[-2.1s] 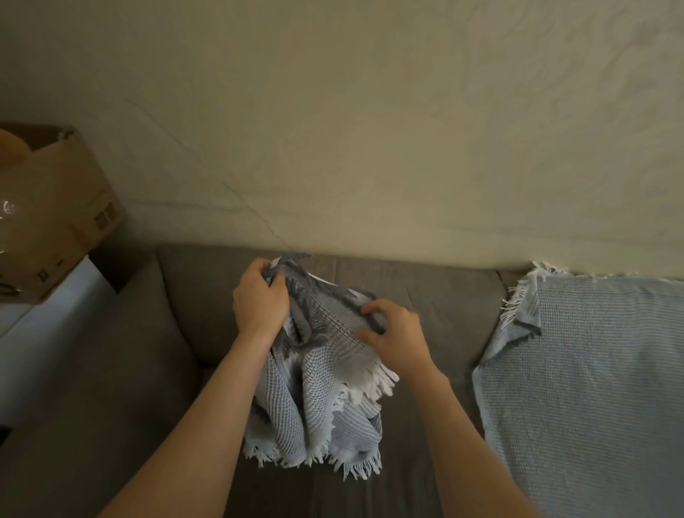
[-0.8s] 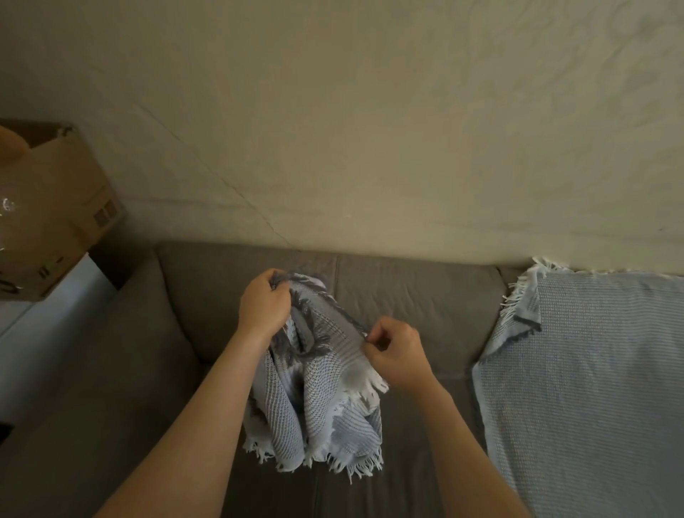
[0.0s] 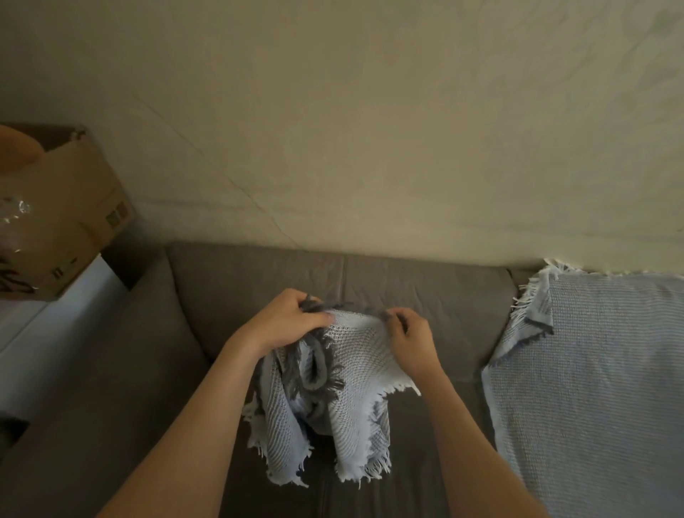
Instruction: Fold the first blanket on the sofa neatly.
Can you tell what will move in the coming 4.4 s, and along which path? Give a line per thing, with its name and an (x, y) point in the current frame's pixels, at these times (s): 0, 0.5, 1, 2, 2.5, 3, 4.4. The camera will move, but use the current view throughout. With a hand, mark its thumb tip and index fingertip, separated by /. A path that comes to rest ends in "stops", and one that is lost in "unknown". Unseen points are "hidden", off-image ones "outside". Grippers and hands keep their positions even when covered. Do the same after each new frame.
gray fringed blanket: (329, 387) (325, 390) (324, 394) (328, 392) (330, 382) (332, 385) (349, 386)
left hand: (335, 319)/(320, 331) (346, 319)/(342, 315) (351, 314)/(347, 316) (341, 297)/(340, 305) (312, 278)/(313, 292) (308, 287)/(307, 302) (282, 307)/(289, 315)
right hand: (390, 316)/(383, 322) (367, 320)/(356, 322) (368, 330)/(339, 309) (347, 342)/(349, 331) (367, 351)/(369, 332) (379, 352)/(371, 327) (356, 325)/(369, 340)

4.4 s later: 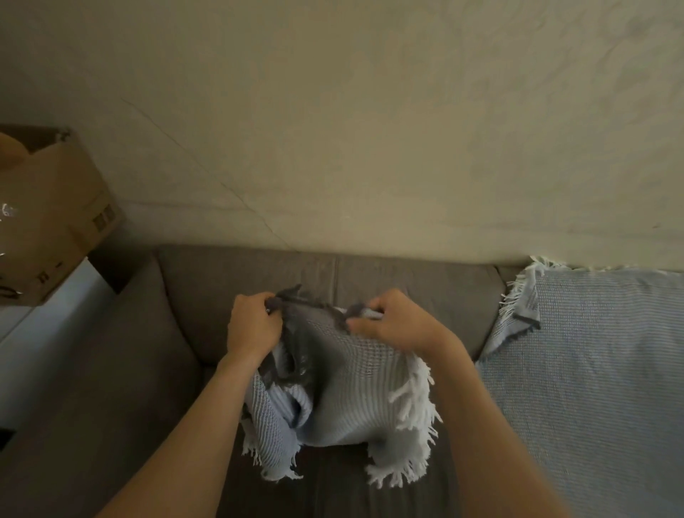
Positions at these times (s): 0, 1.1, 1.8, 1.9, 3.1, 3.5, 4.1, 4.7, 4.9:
gray fringed blanket: (342, 382) (329, 401) (351, 386) (355, 383) (331, 401) (338, 394) (334, 409) (340, 391) (341, 391)
left hand: (274, 306)/(281, 314) (337, 307)/(325, 318) (319, 325)/(312, 342) (315, 328)/(313, 342) (343, 321)/(330, 328) (328, 338)/(305, 339) (338, 346)/(318, 335) (315, 317)/(314, 313) (321, 312)/(322, 314)
right hand: (348, 321)/(361, 335) (337, 325)/(337, 312) (373, 270)/(394, 289) (381, 265)/(384, 276) (344, 317)/(351, 332) (388, 298)/(396, 320) (336, 319)/(342, 331) (396, 296)/(388, 303) (366, 300)/(361, 305)

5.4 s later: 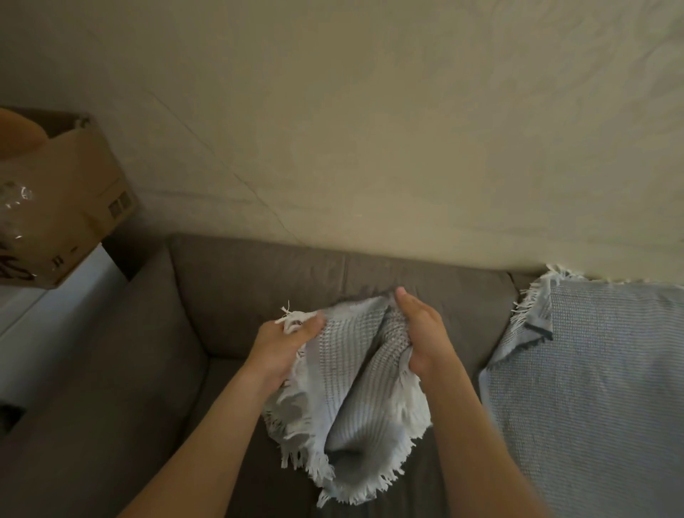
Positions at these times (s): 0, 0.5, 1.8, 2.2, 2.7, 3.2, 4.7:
gray fringed blanket: (349, 395) (344, 395) (347, 421) (354, 416) (350, 425) (353, 419) (347, 351)
left hand: (322, 320)/(322, 324) (292, 304)/(294, 309) (331, 324)/(338, 323) (317, 314)/(318, 329) (347, 324)/(349, 345) (355, 347)/(377, 336) (279, 230)/(287, 222)
right hand: (394, 293)/(379, 302) (387, 327)/(417, 307) (350, 347)/(377, 360) (400, 312)/(410, 337) (369, 322)/(380, 339) (347, 337)/(363, 330) (394, 296)/(413, 285)

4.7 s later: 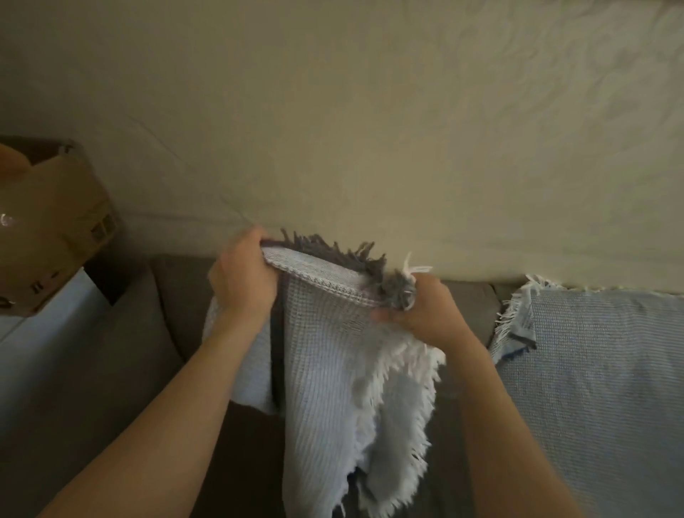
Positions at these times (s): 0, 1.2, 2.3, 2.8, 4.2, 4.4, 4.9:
gray fringed blanket: (329, 368) (312, 364) (344, 362) (327, 355) (324, 368) (313, 357) (334, 329)
left hand: (260, 251)/(268, 243) (261, 285)/(257, 275) (298, 353)/(292, 353) (263, 234)/(269, 217) (257, 240)/(272, 221) (270, 229)/(267, 217) (238, 240)/(227, 233)
right hand: (374, 312)/(392, 301) (390, 301)/(408, 310) (415, 262)/(407, 249) (351, 341)/(372, 291) (418, 321)/(416, 303) (378, 357)/(390, 345) (384, 312)/(399, 318)

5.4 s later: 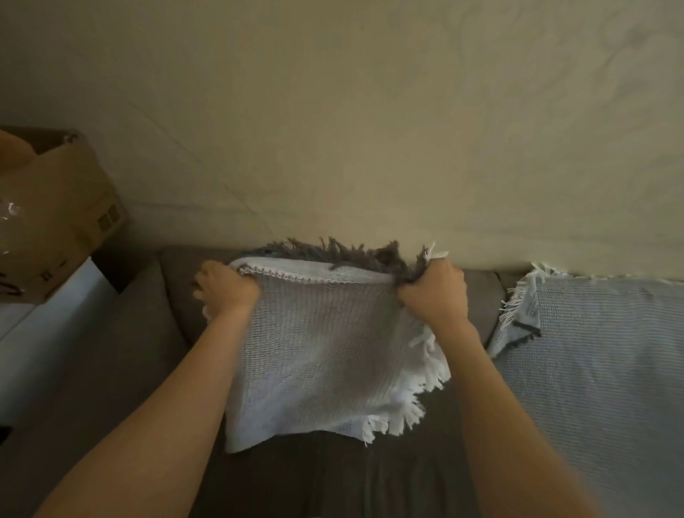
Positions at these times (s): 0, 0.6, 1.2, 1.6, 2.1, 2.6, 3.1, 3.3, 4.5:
gray fringed blanket: (326, 347) (345, 402) (318, 345) (348, 314) (336, 345) (320, 355) (312, 367) (311, 378) (311, 380)
left hand: (244, 278)/(215, 270) (357, 328)/(358, 309) (309, 230)/(295, 250) (321, 240)/(321, 243) (316, 237)/(316, 248) (306, 263)/(310, 270) (326, 281)/(336, 276) (335, 310)/(337, 296) (329, 315)/(322, 290)
right hand: (406, 285)/(421, 291) (331, 307)/(345, 298) (368, 298)/(364, 300) (379, 247)/(382, 245) (361, 314)/(367, 295) (360, 301)/(384, 289) (331, 293)/(335, 262) (335, 298)/(333, 285) (330, 314)/(335, 304)

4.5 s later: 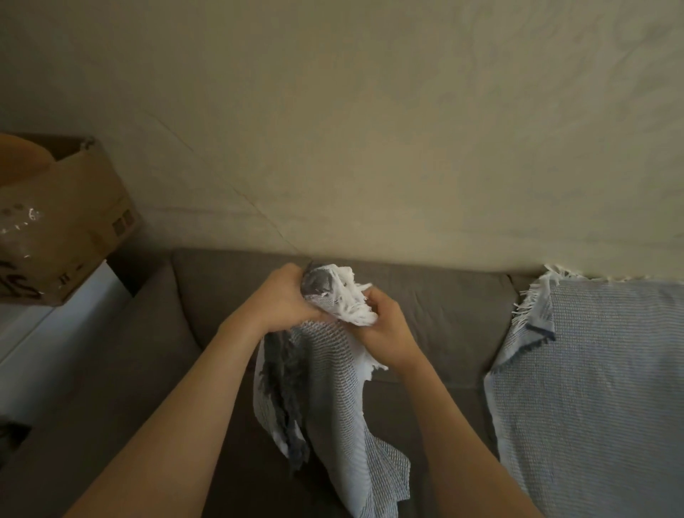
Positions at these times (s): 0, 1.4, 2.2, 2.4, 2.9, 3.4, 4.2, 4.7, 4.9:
gray fringed blanket: (323, 385) (354, 397) (307, 330) (314, 332) (319, 326) (327, 305) (317, 311) (311, 294) (315, 299)
left hand: (341, 320)/(334, 294) (367, 351)/(355, 281) (275, 253)/(262, 232) (264, 248)/(247, 226) (274, 235)/(248, 224) (301, 208)/(278, 200) (298, 231)/(284, 213) (269, 217)/(254, 203) (283, 224)/(263, 205)
right hand: (341, 318)/(346, 308) (363, 311)/(380, 315) (355, 365)/(371, 358) (371, 359)/(370, 365) (410, 345)/(419, 344) (352, 327)/(367, 323) (373, 347)/(394, 350) (364, 327)/(380, 316) (381, 366)/(389, 355)

